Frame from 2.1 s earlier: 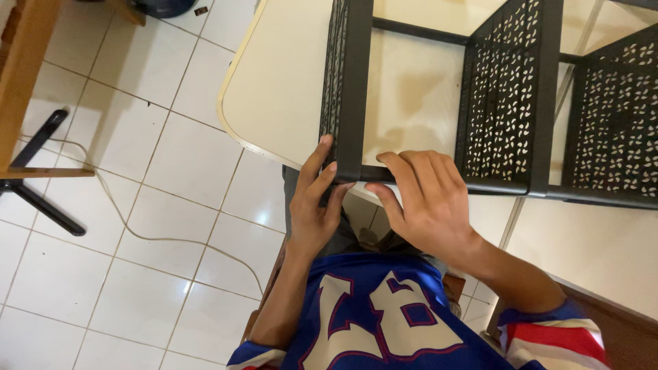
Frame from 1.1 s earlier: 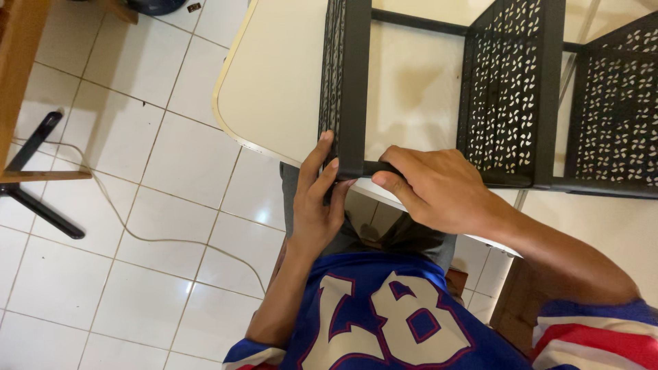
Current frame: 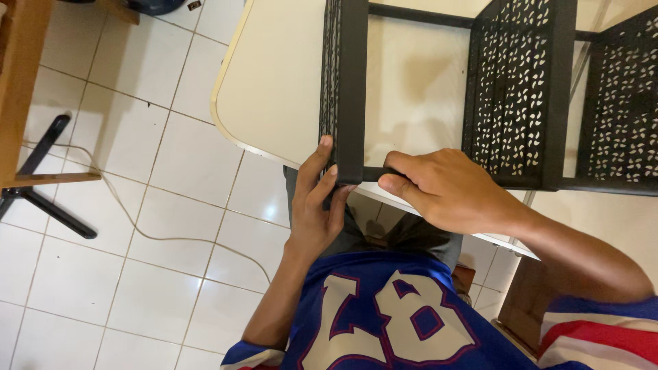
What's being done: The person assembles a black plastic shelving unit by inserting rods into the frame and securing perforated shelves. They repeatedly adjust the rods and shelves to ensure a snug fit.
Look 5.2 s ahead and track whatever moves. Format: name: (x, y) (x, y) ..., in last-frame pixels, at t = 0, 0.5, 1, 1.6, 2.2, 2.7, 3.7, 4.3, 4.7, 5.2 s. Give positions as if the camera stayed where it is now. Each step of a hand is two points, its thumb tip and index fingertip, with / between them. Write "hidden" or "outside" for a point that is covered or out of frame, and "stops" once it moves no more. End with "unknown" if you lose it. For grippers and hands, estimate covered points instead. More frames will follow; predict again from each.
black plastic shelving unit: (518, 89) (521, 90) (524, 91) (525, 91) (523, 94) (527, 90) (527, 94) (533, 96) (524, 92) (498, 95)
left hand: (348, 181)/(337, 162) (350, 181)/(338, 160) (350, 184)/(338, 161) (353, 183)/(342, 161) (352, 184)/(342, 160) (353, 182)/(344, 159) (351, 183)/(341, 161) (349, 182)/(335, 160) (400, 204)/(405, 190) (451, 181)/(441, 160)
right hand: (379, 180)/(401, 185) (377, 177)/(404, 170) (384, 183)/(411, 188) (381, 177)/(402, 169) (386, 175)/(404, 181) (379, 178)/(403, 170) (378, 177)/(403, 164) (381, 183)/(397, 169) (454, 190)/(481, 166) (475, 188)/(520, 154)

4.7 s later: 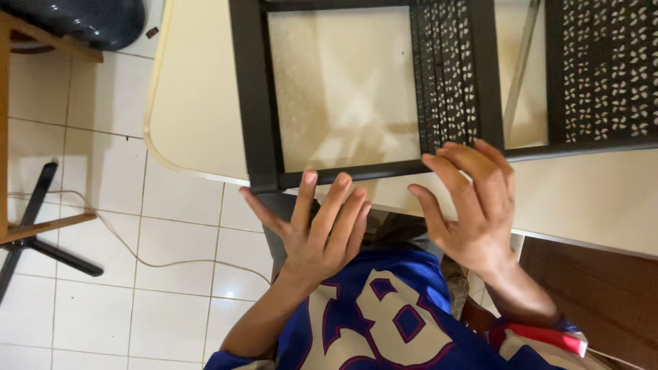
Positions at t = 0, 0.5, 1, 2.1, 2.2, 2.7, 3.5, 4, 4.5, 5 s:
black plastic shelving unit: (458, 77) (437, 83) (437, 81) (436, 79) (436, 80) (440, 73) (438, 73) (448, 66) (469, 78) (472, 83)
left hand: (362, 204)/(359, 191) (405, 175)/(390, 156) (411, 182)/(381, 180) (418, 175)/(389, 172) (419, 172)/(389, 176) (423, 161)/(392, 173) (423, 171)/(398, 168) (434, 168)/(425, 135) (290, 183)/(264, 166) (305, 188)/(295, 181)
right hand: (412, 183)/(429, 156) (438, 177)/(470, 138) (436, 178)/(467, 140) (432, 176)/(462, 139) (432, 176)/(462, 139) (433, 170)/(464, 130) (432, 172)/(463, 134) (444, 158)/(477, 120) (387, 186)/(392, 157) (350, 185)/(359, 161)

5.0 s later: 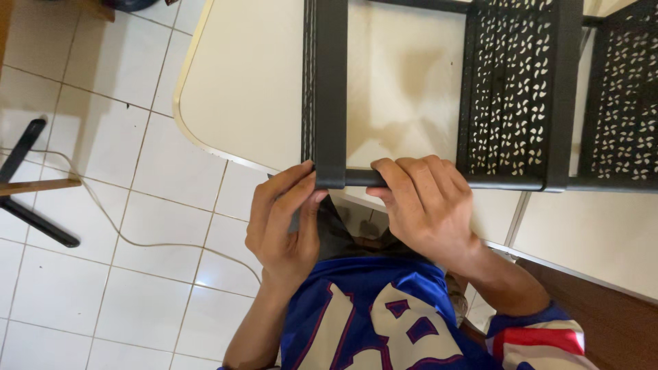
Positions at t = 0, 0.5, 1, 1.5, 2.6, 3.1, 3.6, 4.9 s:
black plastic shelving unit: (516, 92) (505, 87) (505, 89) (507, 88) (514, 90) (516, 89) (494, 82) (497, 74)
left hand: (320, 184)/(313, 176) (324, 184)/(316, 177) (322, 183)/(315, 177) (326, 186)/(318, 179) (329, 183)/(321, 175) (347, 199)/(344, 199) (446, 180)/(444, 149) (431, 183)/(435, 151)
right hand: (367, 186)/(382, 161) (371, 185)/(391, 183) (363, 185)/(377, 164) (369, 183)/(384, 181) (368, 182)/(383, 178) (391, 187)/(394, 157) (474, 178)/(534, 145) (482, 177)/(528, 163)

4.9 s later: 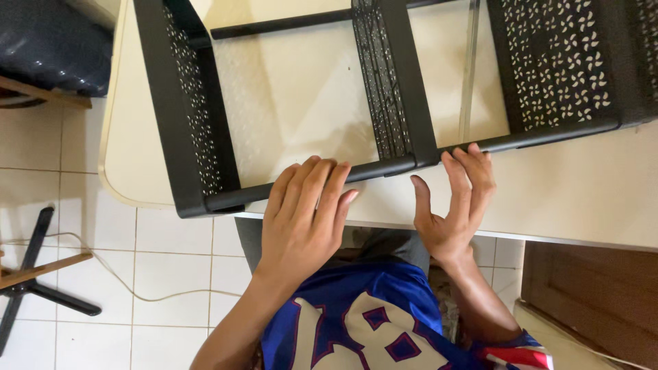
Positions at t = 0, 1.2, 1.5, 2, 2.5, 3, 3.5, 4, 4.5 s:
black plastic shelving unit: (393, 82) (405, 85) (404, 91) (405, 106) (393, 103) (383, 113) (360, 118) (357, 117) (364, 107)
left hand: (352, 190)/(344, 162) (263, 215)/(240, 209) (263, 221)/(234, 216) (259, 244)/(205, 218) (243, 229)/(180, 205) (237, 209)/(131, 193) (246, 211)/(135, 203) (243, 209)/(150, 199) (233, 208)/(163, 194)
right hand: (419, 175)/(447, 156) (422, 170)/(428, 160) (432, 163)/(442, 141) (459, 133)/(474, 84) (425, 131)/(434, 86) (276, 208)/(261, 184) (284, 204)/(269, 183) (274, 196)/(268, 175) (262, 184)/(285, 169)

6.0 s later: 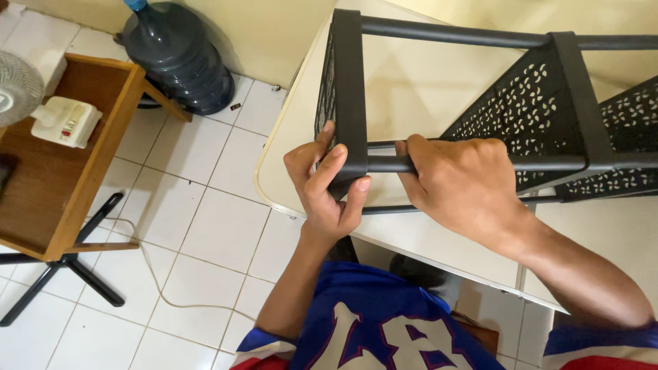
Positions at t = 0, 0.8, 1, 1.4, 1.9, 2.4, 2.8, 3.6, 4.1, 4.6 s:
black plastic shelving unit: (524, 118) (523, 113) (523, 110) (534, 102) (536, 104) (546, 107) (544, 108) (548, 106) (544, 110) (553, 106)
left hand: (366, 173)/(341, 150) (363, 176)/(342, 149) (365, 176)/(344, 149) (368, 177)/(347, 150) (367, 173)/(347, 145) (373, 176)/(354, 151) (376, 177)/(355, 151) (374, 177)/(355, 148) stops
right hand: (400, 158)/(425, 169) (402, 137)/(431, 169) (403, 150)/(430, 168) (412, 156)/(425, 144) (401, 143)/(425, 162) (405, 165)/(422, 145) (411, 170)/(440, 157) (404, 162)/(436, 144) (414, 169)/(440, 177) (404, 162)/(438, 142)

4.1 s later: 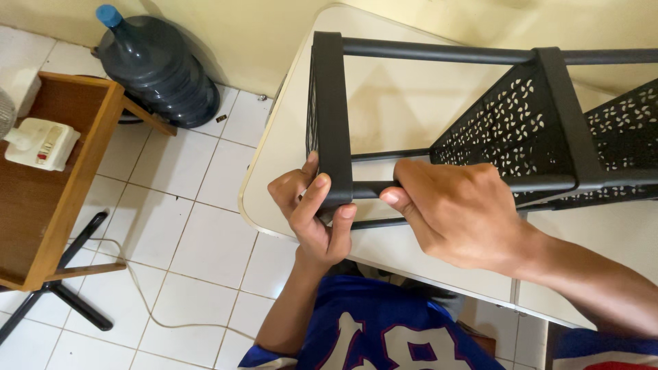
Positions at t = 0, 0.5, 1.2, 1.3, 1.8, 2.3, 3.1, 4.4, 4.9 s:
black plastic shelving unit: (514, 128) (520, 125) (516, 127) (518, 126) (516, 128) (515, 130) (514, 126) (482, 107) (482, 103)
left hand: (350, 202)/(326, 177) (351, 199)/(326, 174) (348, 198)/(322, 173) (349, 198)/(321, 172) (347, 204)/(320, 179) (345, 200)/(321, 174) (345, 196)/(320, 170) (453, 160)/(410, 157) (459, 156)/(444, 132)
right hand: (391, 192)/(419, 198) (378, 189)/(410, 166) (383, 192)/(416, 190) (383, 196)/(408, 172) (384, 195)/(423, 189) (392, 196)/(417, 169) (394, 190)/(419, 174) (469, 173)/(524, 133) (464, 174)/(520, 131)

